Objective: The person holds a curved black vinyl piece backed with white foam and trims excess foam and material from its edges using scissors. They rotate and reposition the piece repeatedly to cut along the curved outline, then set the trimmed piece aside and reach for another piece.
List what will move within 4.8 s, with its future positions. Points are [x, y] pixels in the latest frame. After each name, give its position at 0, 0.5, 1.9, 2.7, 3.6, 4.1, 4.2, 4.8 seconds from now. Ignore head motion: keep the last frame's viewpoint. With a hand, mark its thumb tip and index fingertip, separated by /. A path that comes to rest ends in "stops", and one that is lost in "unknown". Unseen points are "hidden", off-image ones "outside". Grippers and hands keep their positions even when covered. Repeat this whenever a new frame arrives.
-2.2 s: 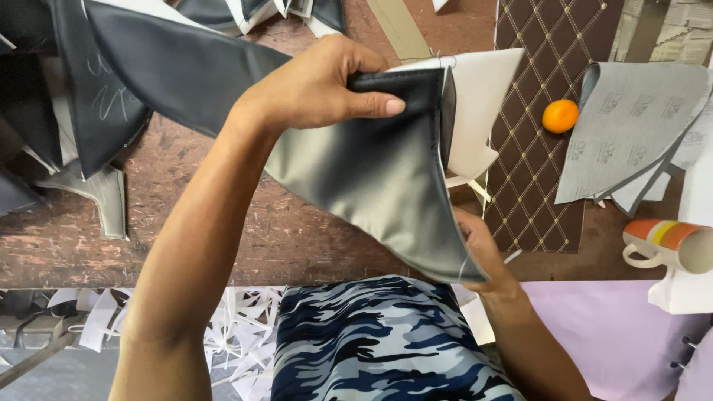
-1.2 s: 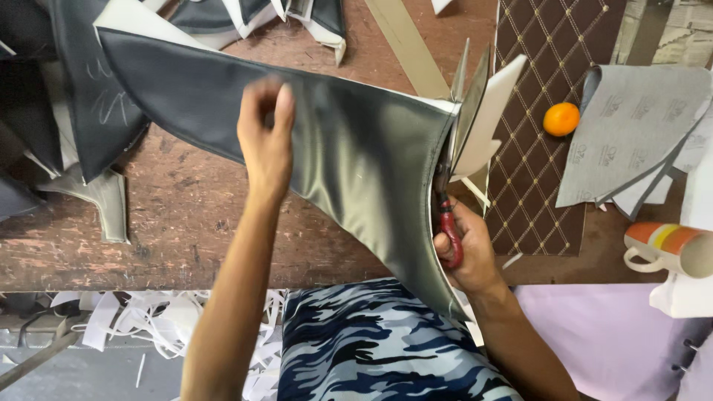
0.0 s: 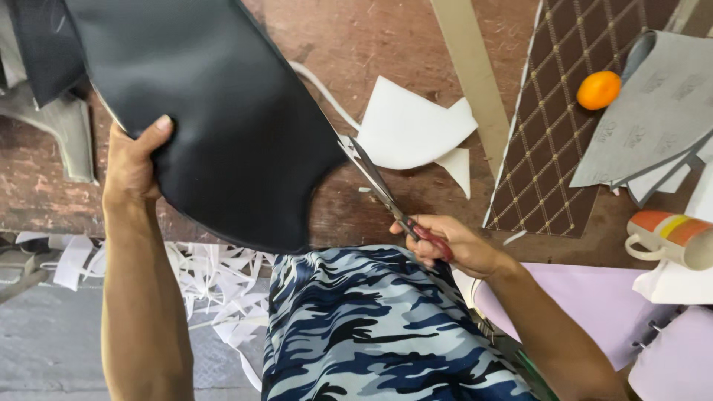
red-handled scissors: [392, 203] [387, 188] [377, 192] [362, 180] [344, 162] [324, 134] [314, 117] [258, 13]
curved black foam-backed vinyl piece: [195, 95] [194, 83] [225, 94] [241, 96] [236, 86] [236, 88] [236, 89] [236, 79]
left hand: [168, 122]/[158, 89] [143, 106]/[136, 71] [319, 177]/[325, 139] [326, 203]/[331, 169] [325, 218]/[327, 187] [324, 234]/[325, 205] [323, 237]/[324, 210] [326, 249]/[330, 218]
right hand: [418, 248]/[396, 236] [407, 226]/[386, 210] [397, 231]/[382, 222] [383, 207]/[360, 208] [360, 191]/[354, 200] [340, 159]/[328, 173] [327, 138]/[316, 152] [266, 43]/[278, 68]

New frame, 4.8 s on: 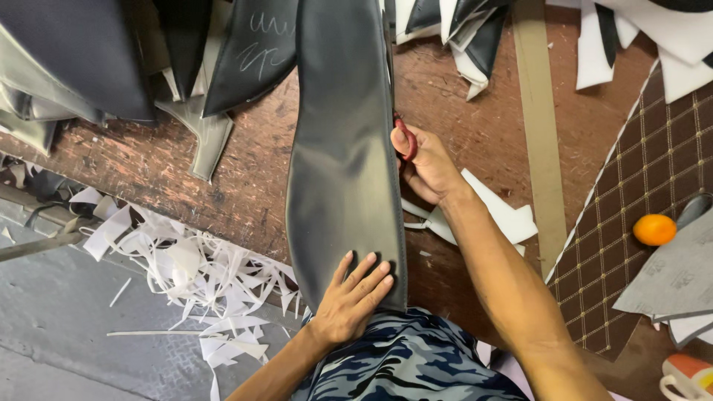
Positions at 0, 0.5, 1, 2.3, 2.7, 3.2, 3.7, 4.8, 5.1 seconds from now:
red-handled scissors: [396, 106] [384, 93] [385, 92] [388, 56] [485, 107] [530, 117] [559, 113] [596, 258] [578, 245]
curved black foam-backed vinyl piece: [345, 139] [343, 134] [345, 135] [336, 121] [373, 120] [408, 138] [409, 159] [351, 201] [342, 194]
left hand: [374, 303]/[390, 277] [374, 302]/[389, 277] [373, 302]/[390, 278] [298, 39]/outside outside outside [474, 23]/[466, 10] [448, 212]/[516, 147] [410, 187]/[459, 125]
right hand: [395, 129]/[392, 146] [389, 118]/[395, 136] [377, 105]/[377, 122] [381, 106]/[383, 74] [452, 175]/[454, 131] [490, 208]/[483, 175] [510, 230]/[490, 178] [622, 377]/[570, 257] [597, 335]/[558, 251]

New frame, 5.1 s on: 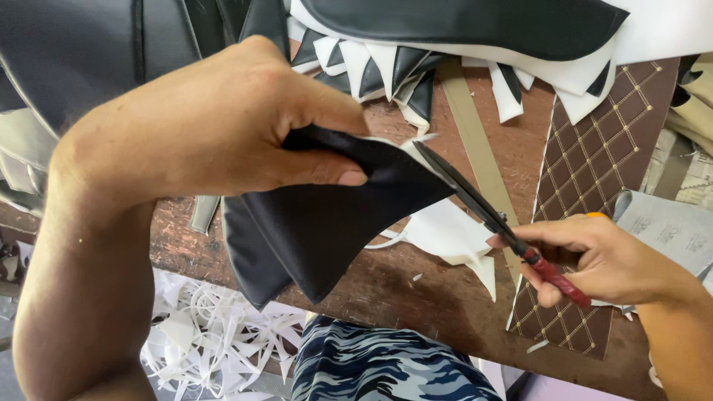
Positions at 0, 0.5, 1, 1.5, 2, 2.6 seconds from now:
red-handled scissors: [507, 232] [510, 219] [574, 238] [593, 268] [547, 194] [543, 259]
curved black foam-backed vinyl piece: [317, 212] [243, 118] [186, 45] stops
curved black foam-backed vinyl piece: [462, 22] [462, 22] [462, 22] [462, 22] [462, 22] outside
white foam scraps: [448, 234] [448, 234] [448, 234] [361, 245] hidden hidden
right hand: [536, 300]/[496, 240] [520, 270]/[501, 232] [577, 284]/[545, 259] [604, 308]/[567, 279] [541, 225]/[523, 211] [521, 289]/[515, 273]

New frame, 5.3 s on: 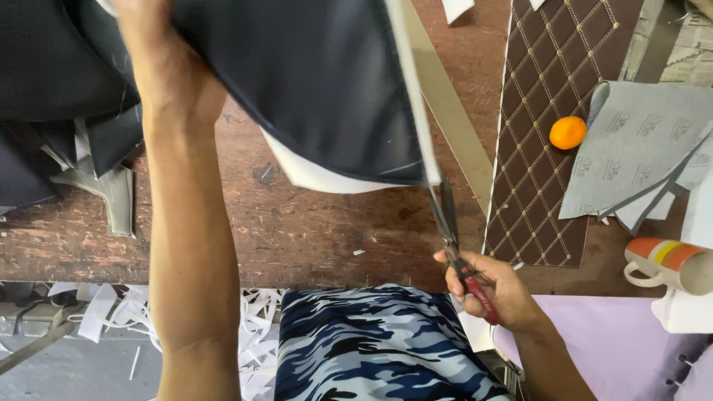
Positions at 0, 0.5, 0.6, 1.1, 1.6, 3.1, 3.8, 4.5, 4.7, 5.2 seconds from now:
red-handled scissors: [453, 251] [467, 269] [472, 274] [474, 253] [472, 278] [450, 280] [432, 275] [410, 248] [408, 256] [398, 240]
curved black foam-backed vinyl piece: [306, 67] [339, 85] [336, 88] [340, 119] [342, 107] [316, 138] [302, 165] [307, 189] [306, 195] [312, 204]
left hand: outside [305, 103]/[293, 57] [293, 96]/[279, 48] [292, 118]/[294, 85] [306, 118]/[297, 85] [333, 203]/[325, 173] [331, 237]/[332, 211] [340, 278]/[346, 251] [338, 282]/[344, 255] [344, 298]/[352, 273]
right hand: [458, 302]/[439, 257] [487, 297]/[453, 282] [497, 292]/[456, 289] [477, 279]/[454, 253] [482, 319]/[456, 284] [489, 311]/[438, 299] [456, 296]/[443, 310] [437, 265]/[413, 273] [426, 277]/[406, 282] [414, 250]/[396, 260]

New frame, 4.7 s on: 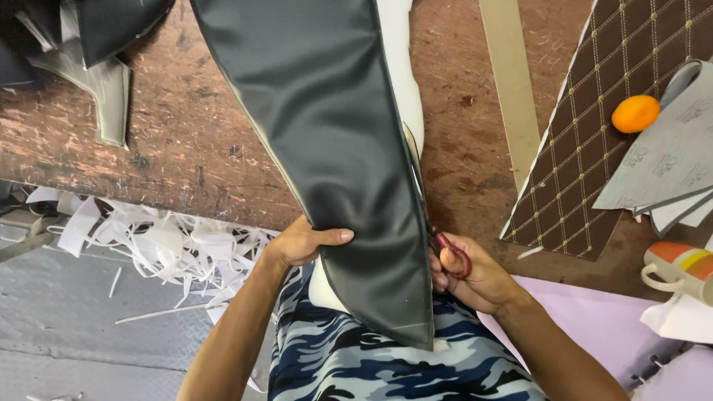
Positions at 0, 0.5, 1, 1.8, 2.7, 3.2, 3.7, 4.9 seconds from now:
red-handled scissors: [429, 221] [423, 201] [420, 175] [416, 134] [398, 74] [387, 127] [431, 165] [426, 185]
curved black foam-backed vinyl piece: [329, 134] [333, 145] [333, 152] [337, 160] [330, 162] [220, 104] [185, 89] [268, 128]
left hand: [347, 235]/[355, 208] [350, 252]/[360, 229] [350, 275]/[360, 243] [348, 286]/[364, 250] [333, 288]/[343, 252] [182, 179]/[113, 144] [218, 111]/[215, 85] [341, 163]/[360, 130]
right hand: [446, 245]/[421, 246] [439, 215]/[415, 222] [437, 192]/[415, 193] [426, 157]/[409, 165] [398, 90]/[396, 102] [400, 153]/[383, 153] [421, 203]/[433, 183] [440, 216]/[415, 205]

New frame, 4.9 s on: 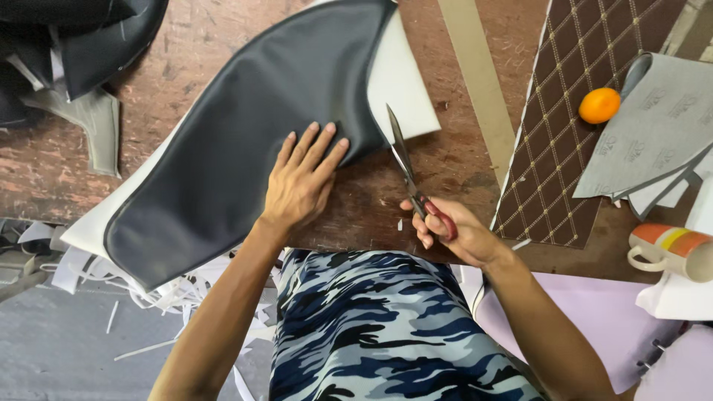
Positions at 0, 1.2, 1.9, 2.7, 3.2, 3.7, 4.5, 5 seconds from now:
red-handled scissors: [412, 187] [406, 193] [447, 168] [466, 140] [472, 130] [492, 120] [494, 97] [343, 152]
curved black foam-backed vinyl piece: [256, 145] [291, 161] [340, 112] [356, 125] [360, 141] [372, 150] [3, 53] outside
white foam wedge offcut: hidden hidden [495, 30] [513, 40] [530, 54] [545, 39] stops
left hand: [329, 173]/[344, 140] [323, 59]/outside [337, 36]/outside [360, 50]/outside [369, 76]/outside [388, 95]/[403, 3] [35, 27]/outside outside
right hand: [429, 215]/[404, 208] [416, 225]/[401, 212] [446, 215]/[430, 179] [461, 209]/[440, 187] [469, 207]/[433, 167] [498, 197]/[446, 159] [475, 130]/[477, 117] [370, 165]/[376, 172]

